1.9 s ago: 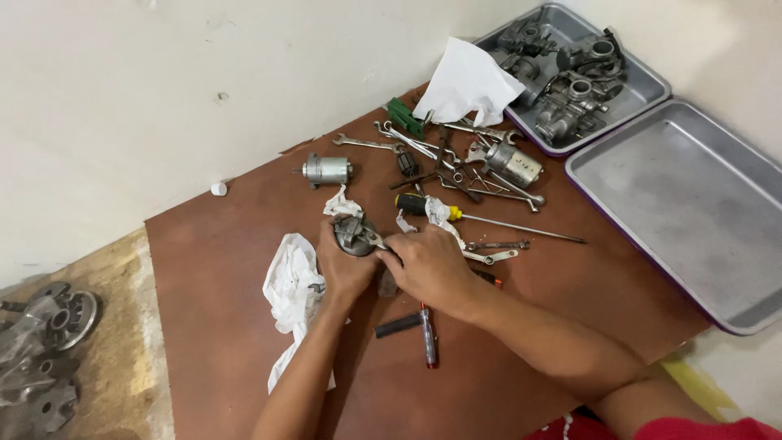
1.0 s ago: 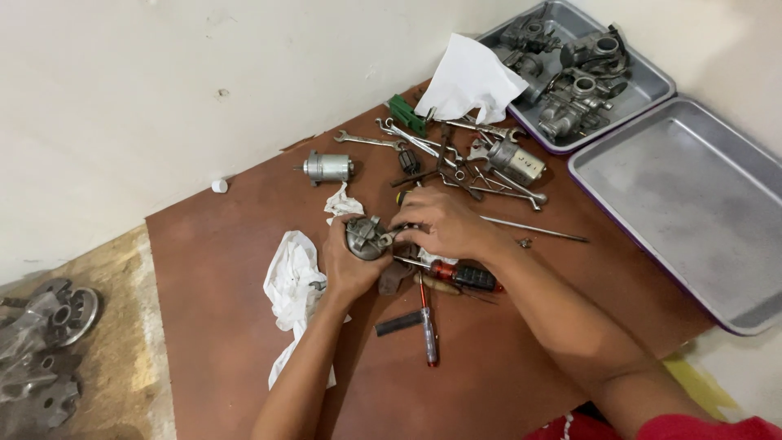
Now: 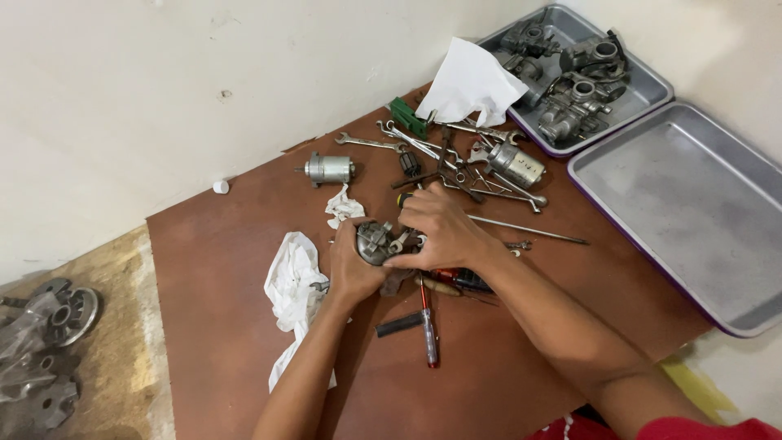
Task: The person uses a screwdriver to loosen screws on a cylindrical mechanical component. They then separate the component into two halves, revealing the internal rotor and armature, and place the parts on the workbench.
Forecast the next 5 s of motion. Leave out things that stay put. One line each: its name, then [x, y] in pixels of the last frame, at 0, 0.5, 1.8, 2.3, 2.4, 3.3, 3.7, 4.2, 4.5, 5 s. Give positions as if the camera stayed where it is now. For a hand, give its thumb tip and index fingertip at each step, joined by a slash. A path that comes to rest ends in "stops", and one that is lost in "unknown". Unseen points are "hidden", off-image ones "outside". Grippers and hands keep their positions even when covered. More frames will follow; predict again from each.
grey cylindrical starter motor with cast end cap: [374, 243] [376, 243] [363, 238] [354, 234] [354, 234] [357, 236] stops
small open-end wrench: [403, 237] [400, 244] [399, 238] [398, 223] [391, 226] [388, 243] [391, 245] [398, 235] [397, 234] [403, 240]
left hand: [399, 261]/[372, 222] [396, 262]/[373, 222] [392, 250]/[358, 217] [381, 243]/[346, 215] [380, 242]/[345, 217] [387, 247]/[351, 215] stops
right hand: [384, 263]/[409, 230] [391, 232]/[411, 237] [382, 242]/[379, 237] [399, 230]/[393, 220] [398, 230]/[391, 223] [392, 252]/[394, 252] [398, 253]/[400, 253] [401, 239]/[390, 233] [401, 237]/[390, 228] [401, 248]/[398, 241]

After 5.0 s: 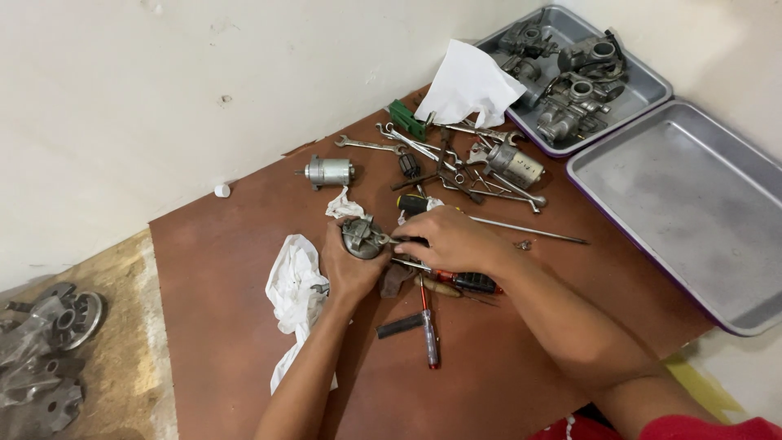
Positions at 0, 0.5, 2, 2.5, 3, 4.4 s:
small open-end wrench: [402, 241] [387, 245] [391, 232] [396, 233] [389, 247] [405, 243]
right hand: [401, 248]/[397, 241] [392, 257]/[398, 252] [397, 230]/[387, 226] [405, 235]/[395, 228] [392, 253]/[394, 250] [402, 255]/[393, 235]

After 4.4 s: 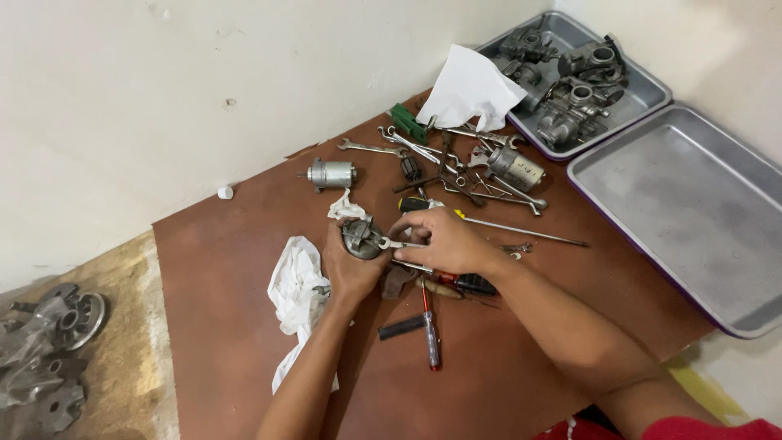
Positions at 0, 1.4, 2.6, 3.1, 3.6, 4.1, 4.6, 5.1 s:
small open-end wrench: [406, 246] [393, 248] [387, 244] [388, 244] [389, 245] [389, 242] [400, 225] [398, 239]
right hand: [403, 257]/[394, 237] [394, 253]/[393, 242] [393, 251]/[395, 243] [394, 248]/[392, 242] [396, 247]/[392, 244] [393, 244]/[390, 243] [403, 228]/[395, 222] [379, 247]/[387, 242]

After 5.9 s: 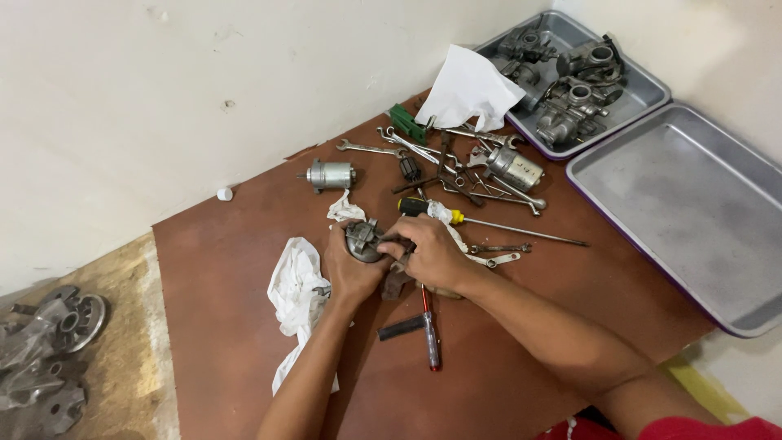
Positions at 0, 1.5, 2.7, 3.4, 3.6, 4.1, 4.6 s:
right hand: [380, 248]/[385, 241] [379, 248]/[386, 244] [400, 249]/[390, 242] [400, 261]/[399, 256] [399, 262]/[398, 254] [398, 270]/[395, 254] [395, 267]/[390, 250]

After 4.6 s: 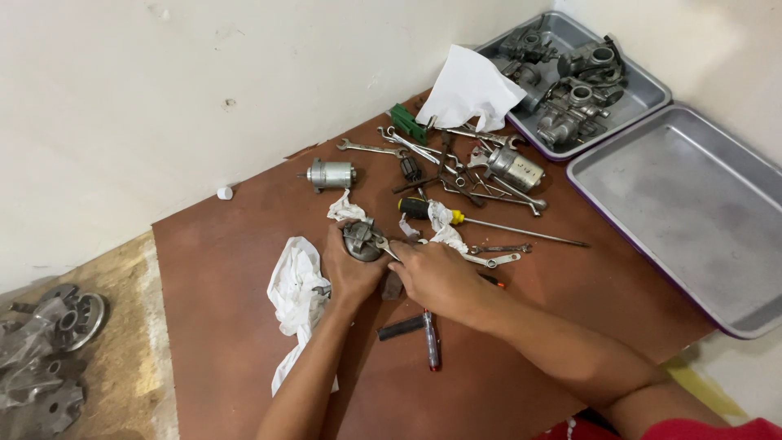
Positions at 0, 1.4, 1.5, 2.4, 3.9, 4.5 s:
small open-end wrench: [391, 252] [402, 231] [401, 237] [397, 250] [393, 241] [394, 243]
right hand: [396, 266]/[391, 249] [405, 235]/[402, 228] [405, 239]/[399, 232] [399, 258]/[396, 252] [382, 248]/[381, 239] [383, 248]/[383, 239]

